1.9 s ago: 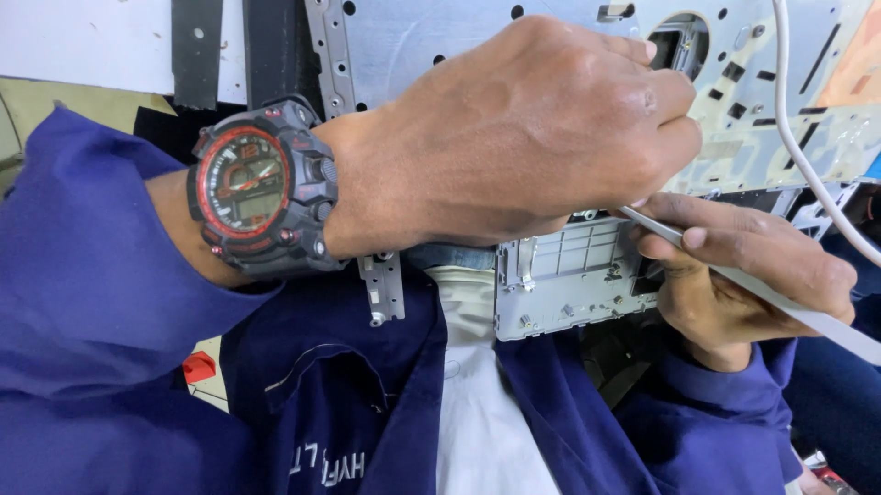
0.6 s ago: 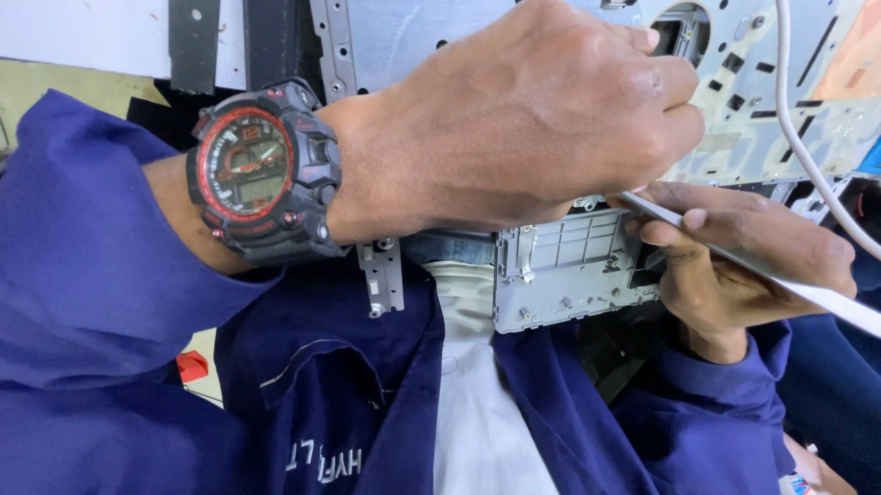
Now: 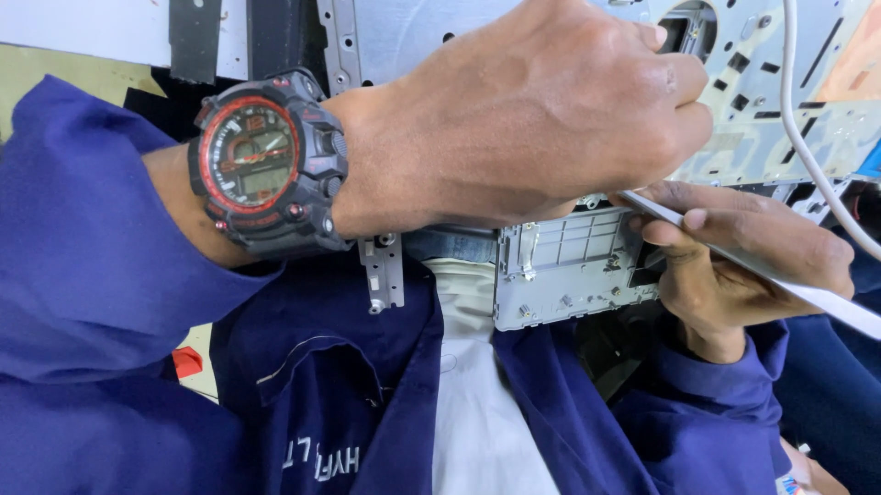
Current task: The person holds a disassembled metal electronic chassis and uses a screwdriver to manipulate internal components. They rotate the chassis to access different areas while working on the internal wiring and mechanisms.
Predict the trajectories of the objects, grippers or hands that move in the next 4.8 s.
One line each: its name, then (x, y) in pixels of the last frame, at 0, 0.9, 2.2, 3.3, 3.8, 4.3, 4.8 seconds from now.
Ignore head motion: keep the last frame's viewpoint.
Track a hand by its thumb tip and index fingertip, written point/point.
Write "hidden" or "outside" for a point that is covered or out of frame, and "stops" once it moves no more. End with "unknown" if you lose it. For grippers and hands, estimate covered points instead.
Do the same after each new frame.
metal tweezers: (757, 269) (753, 267) (750, 280) (763, 272) (745, 274) (748, 278) (715, 289)
right hand: (652, 220)/(689, 230) (650, 220)/(670, 240) (652, 217)/(699, 239) (665, 209)/(701, 241) (649, 219)/(672, 236) (663, 229)/(705, 245) (640, 238)/(683, 251)

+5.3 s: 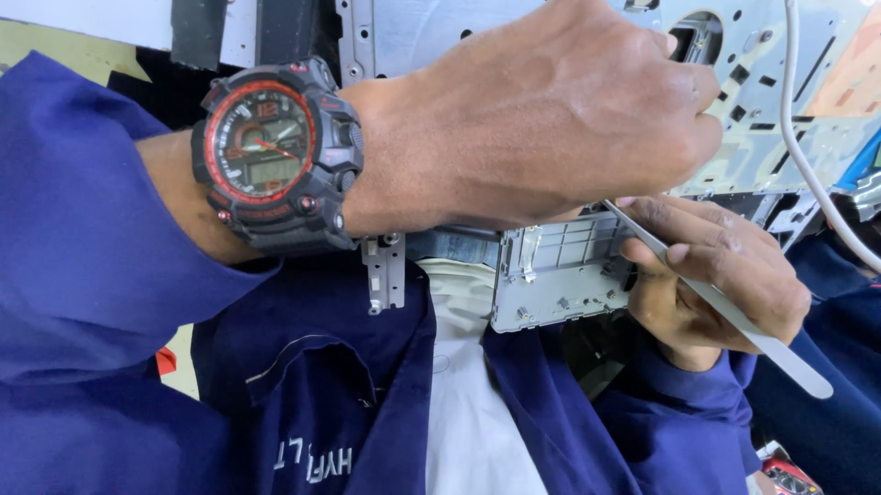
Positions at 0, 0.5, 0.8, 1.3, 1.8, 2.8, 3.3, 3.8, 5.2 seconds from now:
metal tweezers: (716, 298) (735, 291) (741, 295) (735, 290) (730, 290) (731, 289) (742, 288) (744, 291) (730, 294)
left hand: (602, 105)/(612, 152) (610, 102)/(608, 151) (613, 104)/(608, 155) (616, 101)/(608, 151) (624, 101)/(602, 152) (614, 100)/(600, 150) (622, 112)/(598, 154) (609, 107)/(596, 156) (620, 104)/(593, 153)
right hand: (631, 241)/(676, 279) (648, 225)/(687, 263) (653, 216)/(691, 260) (646, 222)/(679, 280) (647, 234)/(663, 259) (641, 236)/(668, 250) (651, 229)/(688, 251) (656, 228)/(699, 250) (647, 225)/(675, 269)

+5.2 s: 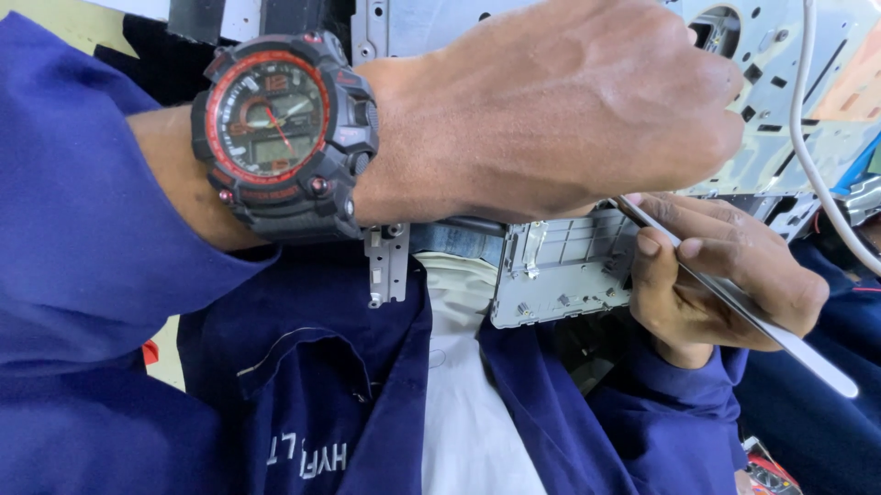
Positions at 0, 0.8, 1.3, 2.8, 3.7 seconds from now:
metal tweezers: (735, 296) (752, 290) (751, 281) stops
left hand: (630, 100)/(602, 149) (613, 100)/(601, 146) (601, 95)/(595, 141) (615, 96)/(599, 140) (615, 93)/(599, 138)
right hand: (654, 223)/(679, 269) (667, 229)/(708, 258) (669, 212)/(706, 231) (669, 206)/(684, 254) (666, 219)/(696, 252)

